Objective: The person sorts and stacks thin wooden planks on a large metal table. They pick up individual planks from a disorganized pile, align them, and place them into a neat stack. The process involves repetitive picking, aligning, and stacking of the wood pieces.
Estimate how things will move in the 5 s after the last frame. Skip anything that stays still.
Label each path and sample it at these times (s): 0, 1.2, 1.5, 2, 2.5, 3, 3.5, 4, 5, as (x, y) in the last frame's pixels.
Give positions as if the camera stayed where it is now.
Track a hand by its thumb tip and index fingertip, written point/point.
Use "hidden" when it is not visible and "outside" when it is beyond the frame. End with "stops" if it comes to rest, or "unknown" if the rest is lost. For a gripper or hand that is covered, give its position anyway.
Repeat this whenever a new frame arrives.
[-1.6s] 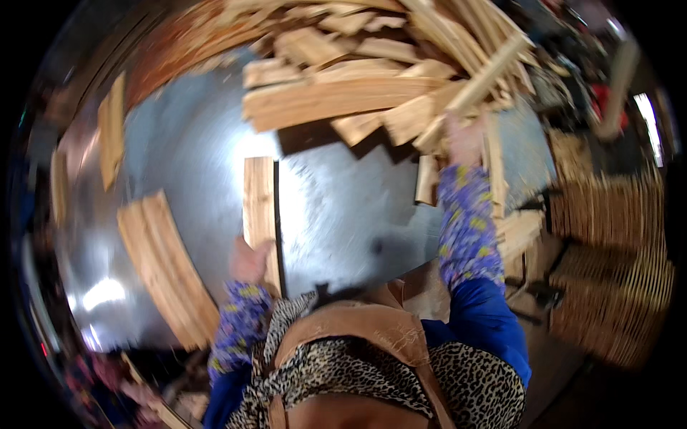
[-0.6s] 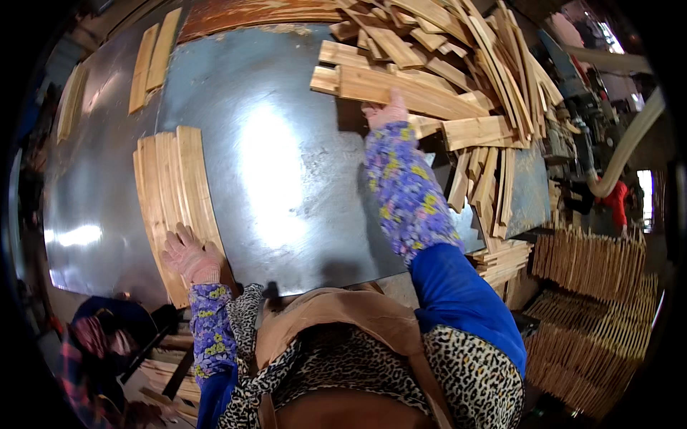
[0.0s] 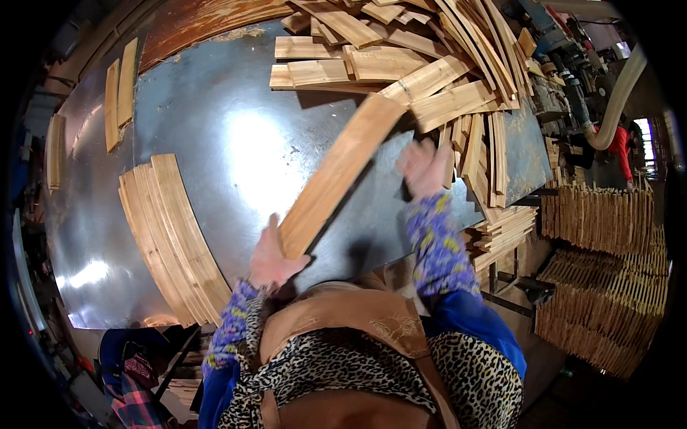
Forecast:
tan wooden plank: (341, 175) (197, 213) (199, 218) hidden hidden hidden hidden hidden hidden
knotty wooden plank: (451, 105) (411, 89) (293, 149) (193, 199) (191, 204) (191, 204) hidden hidden hidden
bunch of knotty wooden planks: (386, 64) (386, 64) (386, 64) (397, 73) (371, 186) (255, 197) (265, 192) (279, 185) (267, 183)
thin wooden plank: hidden hidden hidden hidden hidden hidden (300, 99) (285, 170) (274, 174)
long wooden plank: hidden hidden hidden hidden hidden hidden hidden (323, 87) outside
left hand: (300, 257)/(273, 218) (207, 243)/(183, 233) (298, 208)/(279, 197) (229, 232)/(198, 222) (347, 185)/(339, 185) (272, 220)/(250, 217) (253, 206)/(276, 200) (260, 188)/(301, 178) (257, 198)/(292, 186)
right hand: (441, 142)/(410, 140) (392, 96)/(391, 95) (309, 206)/(304, 209) (386, 76)/(378, 75) (372, 208)/(365, 204) (302, 195)/(303, 182) (362, 158)/(357, 130) (379, 134)/(375, 106) (312, 104)/(318, 78)

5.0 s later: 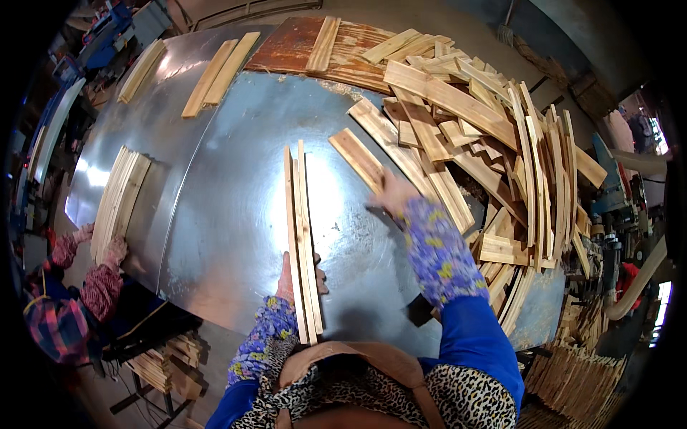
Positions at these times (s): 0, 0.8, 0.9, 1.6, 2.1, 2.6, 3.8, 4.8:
bunch of knotty wooden planks: (299, 241) (324, 226) (321, 222) (320, 218) (315, 230) (318, 217) (236, 243) (204, 230)
thin wooden plank: (310, 236) (332, 222) (329, 218) hidden hidden hidden hidden hidden
thin wooden plank: (363, 163) (340, 223) (338, 221) hidden hidden hidden hidden hidden
tan wooden plank: hidden (426, 123) (410, 142) (341, 210) hidden hidden hidden hidden
light wooden plank: hidden hidden hidden (446, 205) (343, 230) (343, 223) hidden hidden
wide wooden plank: hidden hidden hidden (441, 143) (431, 141) (364, 226) (253, 241) (235, 217)
left hand: (285, 247)/(319, 255) (308, 234)/(344, 240) (305, 233)/(343, 241) (300, 226)/(337, 230) (295, 248)/(320, 246) (296, 225)/(324, 226) (205, 272)/(218, 268) (326, 208)/(320, 167)
right hand: (374, 195)/(391, 172) (430, 154)/(439, 146) (416, 176)/(424, 178) (438, 204)/(429, 204) (442, 165)/(446, 164) (363, 247)/(367, 238) (238, 269)/(261, 252) (343, 162)/(339, 167)

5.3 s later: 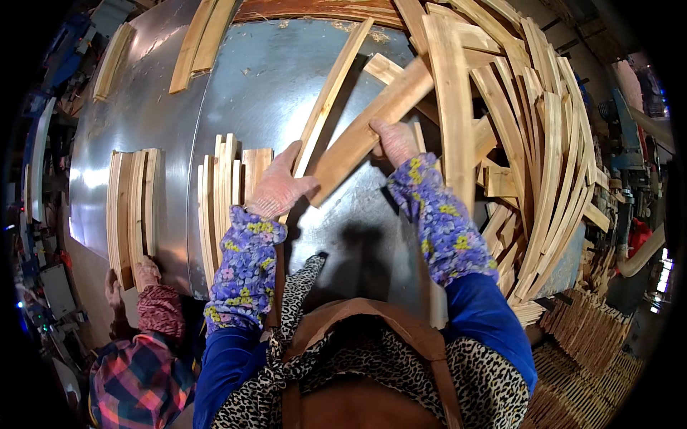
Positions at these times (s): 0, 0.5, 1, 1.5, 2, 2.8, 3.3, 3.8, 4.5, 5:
yellowish wooden plank: (333, 97) (325, 168) (320, 189) (309, 205) (318, 203) (327, 181) hidden hidden hidden hidden
reddish wooden plank: (370, 131) (338, 170) (326, 193) (313, 215) (320, 209) (330, 191) (313, 242) (250, 219) (209, 230) (209, 230)
light wooden plank: (453, 107) (411, 136) (369, 190) (322, 223) (328, 209) (335, 195) (329, 224) (273, 228) (262, 219) (244, 212)
pale knotty wooden plank: hidden (398, 242) (398, 242) (368, 212) (338, 203) (341, 193) hidden hidden hidden hidden
yellowish wooden plank: hidden hidden hidden hidden (411, 121) (402, 138) (359, 223) (297, 217) (287, 203) (263, 202)
left hand: (318, 183)/(300, 147) (320, 202)/(319, 197) (306, 217)/(344, 218) (292, 232)/(333, 238) (312, 238)/(337, 233) (327, 268)/(296, 237) (306, 280)/(318, 260) (281, 268)/(279, 253) (281, 254)/(267, 236) (283, 262)/(255, 228)
right hand: (370, 123)/(369, 139) (401, 176)/(428, 144) (372, 186)/(375, 175) (371, 228)/(380, 209) (424, 168)/(435, 135) (420, 188)/(438, 157) (359, 212)/(335, 213) (285, 233)/(273, 223) (271, 231)/(291, 203) (441, 221)/(459, 203)

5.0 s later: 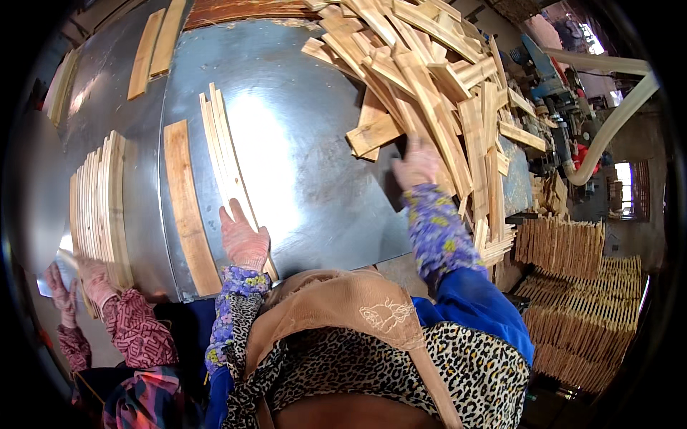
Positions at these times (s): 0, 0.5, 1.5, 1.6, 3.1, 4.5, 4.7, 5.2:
light wooden plank: (223, 172) (240, 163) (241, 173) (237, 180) (172, 178) hidden hidden hidden
yellowish wooden plank: (234, 172) (250, 164) (251, 175) (247, 181) (180, 171) hidden hidden hidden
long wooden plank: hidden (424, 104) (427, 99) (417, 99) (227, 178) hidden hidden hidden
brownish wooden plank: hidden hidden hidden hidden hidden (530, 165) (503, 161) (411, 148)
wide wooden plank: hidden hidden hidden hidden hidden (477, 154) (477, 154) (466, 137)
left hand: (261, 228)/(230, 199) (266, 219)/(240, 189) (265, 221)/(232, 193) (262, 221)/(229, 195) (211, 236)/(173, 221) (472, 204)/(467, 188) (483, 188)/(475, 178) (411, 172)/(407, 175)
right hand: (394, 158)/(405, 139) (420, 162)/(423, 138) (439, 161)/(445, 146) (433, 157)/(437, 146) (208, 132)/(221, 142) (524, 145)/(522, 140) (510, 138)/(509, 131) (466, 184)/(474, 168)

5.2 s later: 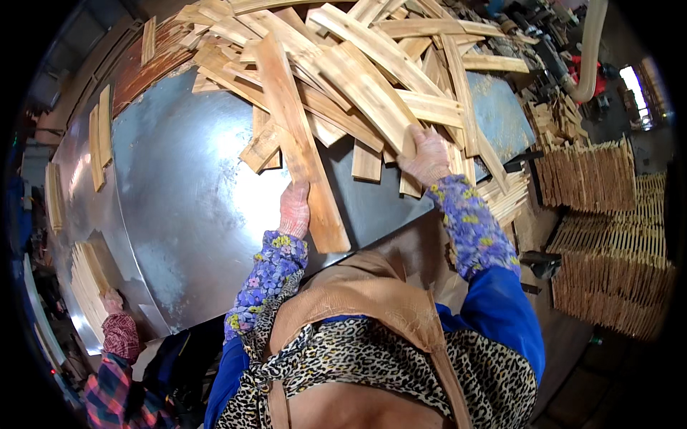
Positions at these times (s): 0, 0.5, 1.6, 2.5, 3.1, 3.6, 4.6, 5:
brownish wooden plank: (301, 145) (277, 164) (187, 216) (142, 275) stops
wide wooden plank: (370, 97) (287, 159) (192, 210) hidden hidden hidden hidden hidden
tan wooden plank: hidden (367, 94) (225, 167) (177, 228) (168, 263) (160, 256) (153, 249) (158, 249)
reddish wooden plank: hidden hidden (214, 73) (152, 140) (141, 176) (173, 240) (152, 249) (156, 249)
pale wooden plank: hidden hidden hidden hidden hidden (260, 188) (259, 203) (170, 246)
left hand: (303, 176)/(313, 175) (270, 189)/(302, 188) (220, 255)/(198, 254) (197, 267)/(202, 252) (179, 290)/(192, 278) (179, 270)/(193, 257) (158, 271)/(176, 250) (157, 272)/(171, 250)
right hand: (398, 156)/(407, 129) (405, 151)/(413, 121) (323, 205)/(314, 177) (185, 116)/(184, 103) (154, 169)/(162, 164) (187, 202)/(195, 163) (283, 213)/(258, 195) (139, 184)/(161, 188)

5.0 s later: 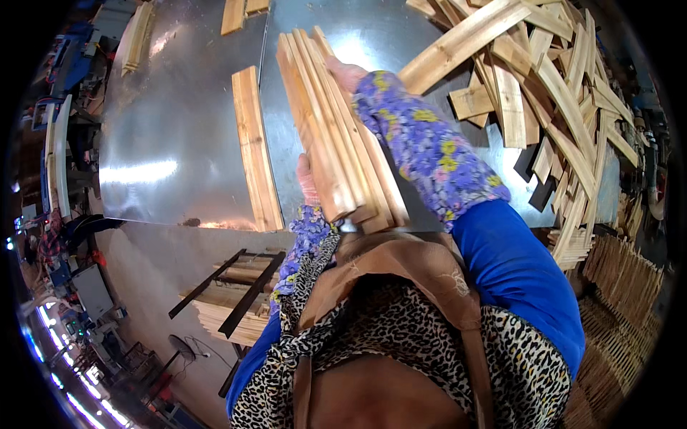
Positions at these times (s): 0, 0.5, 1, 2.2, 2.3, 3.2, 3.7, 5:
tan wooden plank: (311, 129) (298, 108) (307, 133) (217, 173) stops
pale wooden plank: (363, 134) (313, 104) (329, 126) hidden hidden hidden hidden hidden
knotty wooden plank: (462, 45) (457, 50) (339, 115) (237, 164) stops
long pale wooden plank: hidden hidden hidden (401, 61) (356, 79) (317, 131) (298, 126) (294, 134)
light wooden plank: hidden hidden hidden (518, 104) (474, 72) (325, 129) (305, 123) (302, 132)
knotty wooden plank: hidden hidden hidden (424, 126) (424, 126) (319, 143) (282, 110) (265, 123)
long thin wooden plank: hidden hidden hidden hidden hidden (354, 21) (314, 32) (309, 120)
left hand: (299, 154)/(328, 138) (325, 166)/(280, 148) (306, 173)/(288, 167) (393, 83)/(386, 92) (337, 95)/(353, 104) (303, 144)/(333, 146) (286, 136)/(321, 130) (293, 141)/(331, 130)
right hand: (332, 49)/(343, 69) (434, 54)/(431, 60) (338, 154)/(360, 137) (519, 120)/(522, 86) (492, 103)/(497, 76) (335, 149)/(359, 140) (366, 61)/(375, 35) (300, 89)/(321, 86)

